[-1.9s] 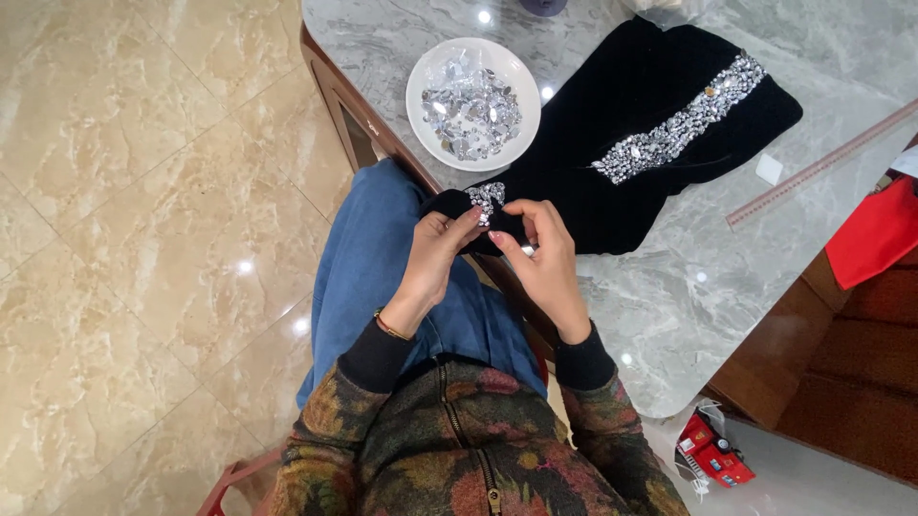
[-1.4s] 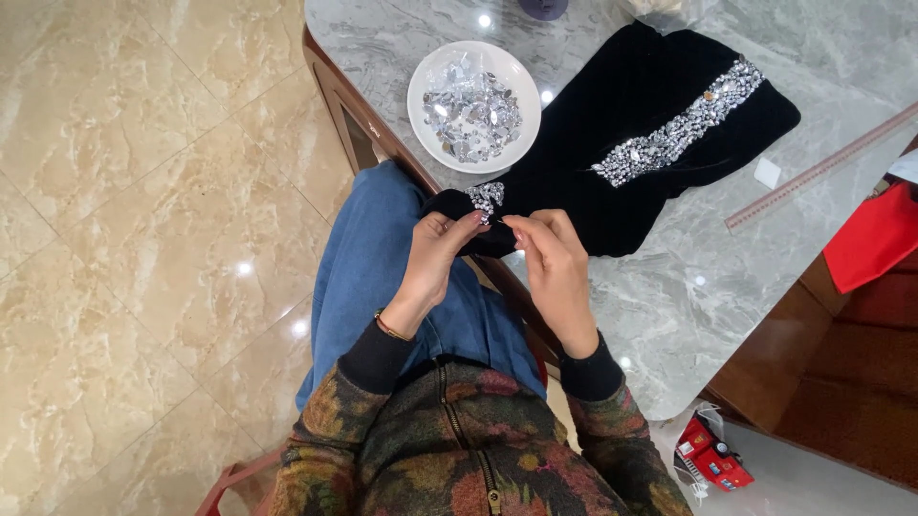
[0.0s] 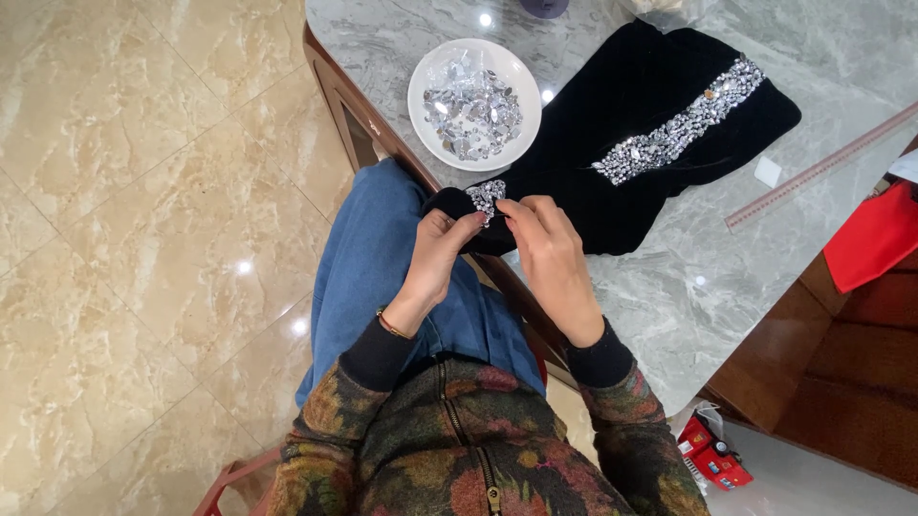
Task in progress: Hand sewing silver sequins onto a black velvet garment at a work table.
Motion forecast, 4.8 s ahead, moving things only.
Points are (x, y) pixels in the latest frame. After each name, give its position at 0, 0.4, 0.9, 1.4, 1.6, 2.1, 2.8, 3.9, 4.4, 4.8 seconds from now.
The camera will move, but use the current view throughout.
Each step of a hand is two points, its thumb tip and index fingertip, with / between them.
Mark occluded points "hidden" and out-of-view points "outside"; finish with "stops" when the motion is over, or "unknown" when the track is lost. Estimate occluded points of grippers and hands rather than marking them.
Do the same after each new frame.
sewing needle with dark thread: (493, 209) (489, 222) (485, 234) (484, 239) (485, 244) (703, 236) hidden (692, 247) (662, 227) (628, 224)
left hand: (487, 211)/(472, 227) (486, 212)/(468, 229) (484, 216)/(472, 232) (490, 217)/(485, 239) (478, 213)/(472, 236) (477, 210)/(449, 240) (474, 206)/(461, 238) (477, 217)/(471, 238) (471, 205)/(488, 212) (434, 226)/(449, 245)
right hand: (511, 218)/(500, 209) (503, 240)/(506, 232) (487, 232)/(490, 236) (485, 234)/(485, 242) (487, 246)/(484, 252) (736, 236)/(734, 232) (502, 252)/(509, 246) (700, 242)/(700, 253) (665, 230)/(662, 213) (634, 229)/(627, 213)

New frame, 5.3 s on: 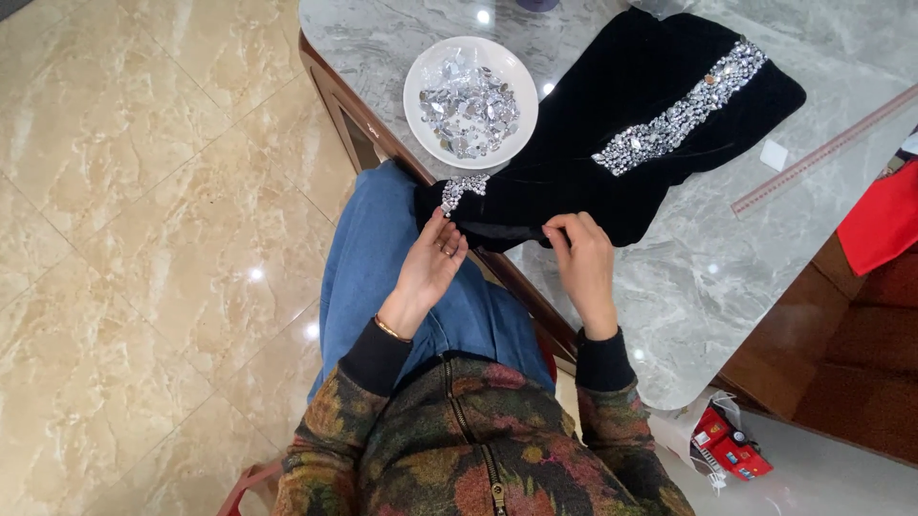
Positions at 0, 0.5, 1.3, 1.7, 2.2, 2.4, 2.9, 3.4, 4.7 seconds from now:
sewing needle with dark thread: (544, 229) (489, 243) (476, 227) (478, 226) (479, 226) (480, 226) (480, 225) (476, 217) (609, 172)
left hand: (442, 213)/(449, 220) (463, 216)/(448, 227) (464, 209)/(462, 223) (470, 209)/(467, 216) (473, 211)/(467, 219) (475, 213)/(471, 218) (475, 212)/(470, 213) (472, 223)/(463, 217) (466, 213)/(459, 210)
right hand: (545, 227)/(546, 229) (500, 251)/(490, 238) (483, 231)/(478, 222) (482, 227)/(480, 221) (486, 228)/(484, 223) (487, 227)/(486, 224) (488, 229)/(499, 222) (482, 215)/(479, 215) (610, 168)/(610, 170)

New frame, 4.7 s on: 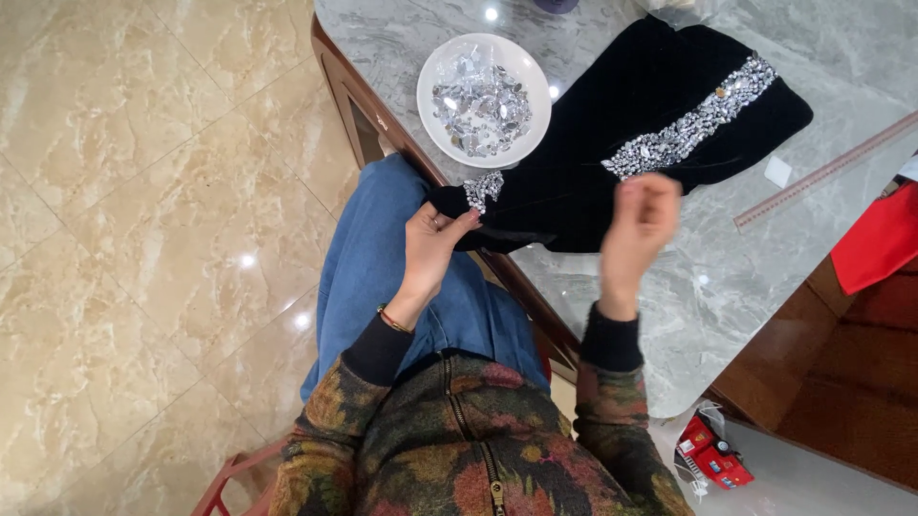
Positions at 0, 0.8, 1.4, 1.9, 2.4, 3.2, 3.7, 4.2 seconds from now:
sewing needle with dark thread: (622, 181) (501, 141) hidden hidden (473, 209) (477, 207) (488, 207) (484, 214)
small silver sequin: hidden hidden (486, 147) (484, 148) (472, 208) (476, 205) (478, 207) (481, 211)
left hand: (475, 214)/(467, 209) (456, 210)/(455, 213) (450, 212)/(452, 205) (463, 204)/(467, 194) (469, 202)/(478, 205) stops
right hand: (624, 178)/(623, 180) (511, 144)/(504, 144) (494, 145)/(489, 146) (490, 153)/(488, 150) (478, 210)/(470, 204) (479, 209)/(475, 205) (502, 216)/(491, 201) (495, 216)/(488, 211)

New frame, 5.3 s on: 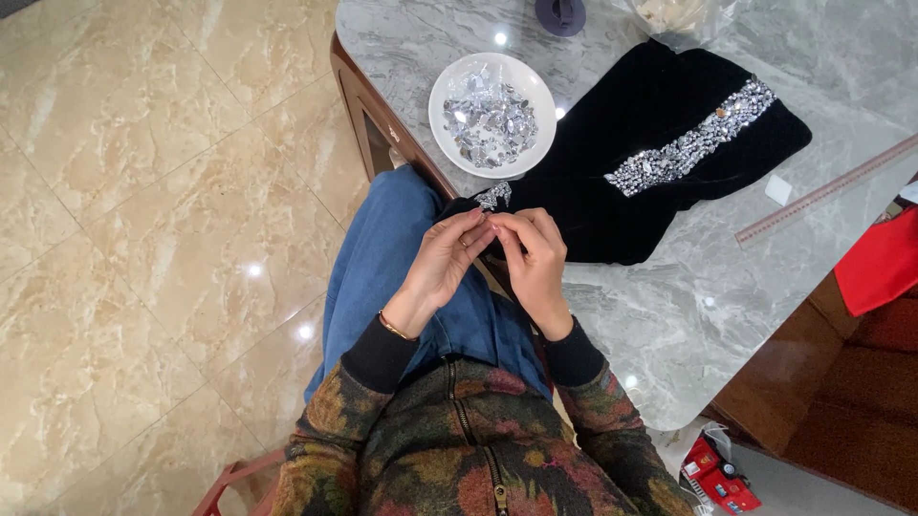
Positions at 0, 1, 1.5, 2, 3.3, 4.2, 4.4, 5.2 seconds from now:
sewing needle with dark thread: (488, 216) (495, 212) (522, 215) (601, 212) (514, 213) (518, 216) (516, 215) (510, 209)
small silver sequin: (486, 214) (491, 212) hidden hidden (513, 213) (516, 218) (515, 220) (508, 209)
left hand: (478, 212)/(483, 215) (477, 211)/(488, 228) (464, 214)/(454, 226) (505, 194)/(492, 196) (517, 218)/(515, 210) (519, 221)/(520, 218) (516, 220)/(516, 217) (506, 212)/(503, 205)
right hand: (497, 220)/(490, 217) (503, 218)/(496, 208) (532, 217)/(525, 208) (610, 220)/(606, 207) (520, 219)/(518, 207) (518, 210)/(521, 217) (619, 226)/(617, 228) (509, 214)/(505, 208)

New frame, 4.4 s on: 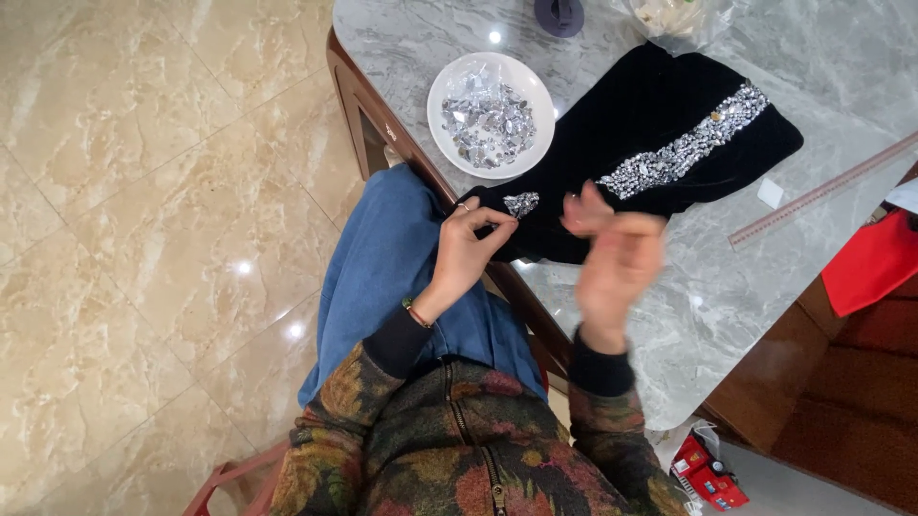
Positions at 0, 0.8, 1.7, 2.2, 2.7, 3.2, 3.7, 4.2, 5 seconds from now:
sewing needle with dark thread: (517, 215) (510, 210) (556, 216) (559, 215) (574, 205) (584, 198) (515, 218) (511, 213) (512, 210)
small silver sequin: (515, 221) (508, 210) (498, 206) (498, 208) (501, 210) stops
left hand: (516, 221)/(516, 218) (507, 212)/(504, 205) (493, 207)/(491, 199) (496, 213)/(493, 194) (500, 214)/(494, 194) stops
right hand: (621, 228)/(619, 230) (509, 215)/(505, 208) (561, 208)/(555, 216) (565, 209)/(560, 212) (581, 200)/(576, 204) (596, 207)/(595, 186) (527, 213)/(522, 214) (520, 209)/(519, 211) (518, 208)/(520, 209)

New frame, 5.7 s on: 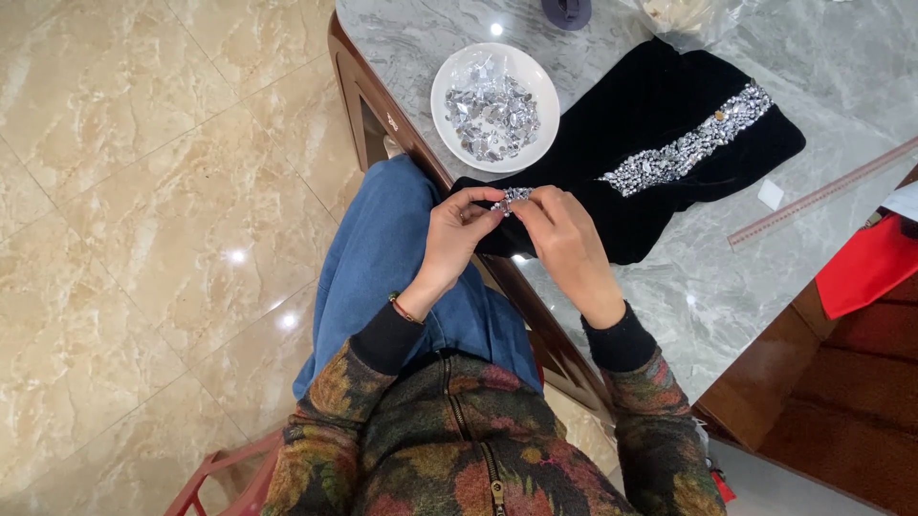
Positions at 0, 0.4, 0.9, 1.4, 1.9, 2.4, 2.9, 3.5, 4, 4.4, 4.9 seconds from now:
sewing needle with dark thread: (508, 206) (504, 210) hidden hidden hidden hidden (513, 216) (585, 229) (587, 212) (520, 229) (499, 226)
left hand: (502, 210)/(502, 191) (499, 209)/(500, 189) (500, 216)/(497, 192) (502, 213)/(498, 193) (500, 207)/(490, 187) (492, 205)/(483, 187) (494, 204)/(485, 186) (498, 207)/(488, 188) (488, 194)/(486, 185) (496, 205)/(487, 189) (498, 205)/(487, 187)
right hand: (516, 205)/(517, 206) (511, 213)/(510, 202) (493, 232)/(485, 219) (508, 217)/(501, 220) (520, 251)/(520, 251) (847, 298)/(858, 291) (494, 227)/(515, 215) (587, 226)/(583, 227) (589, 218)/(590, 208) (533, 238)/(530, 219) (504, 232)/(505, 223)

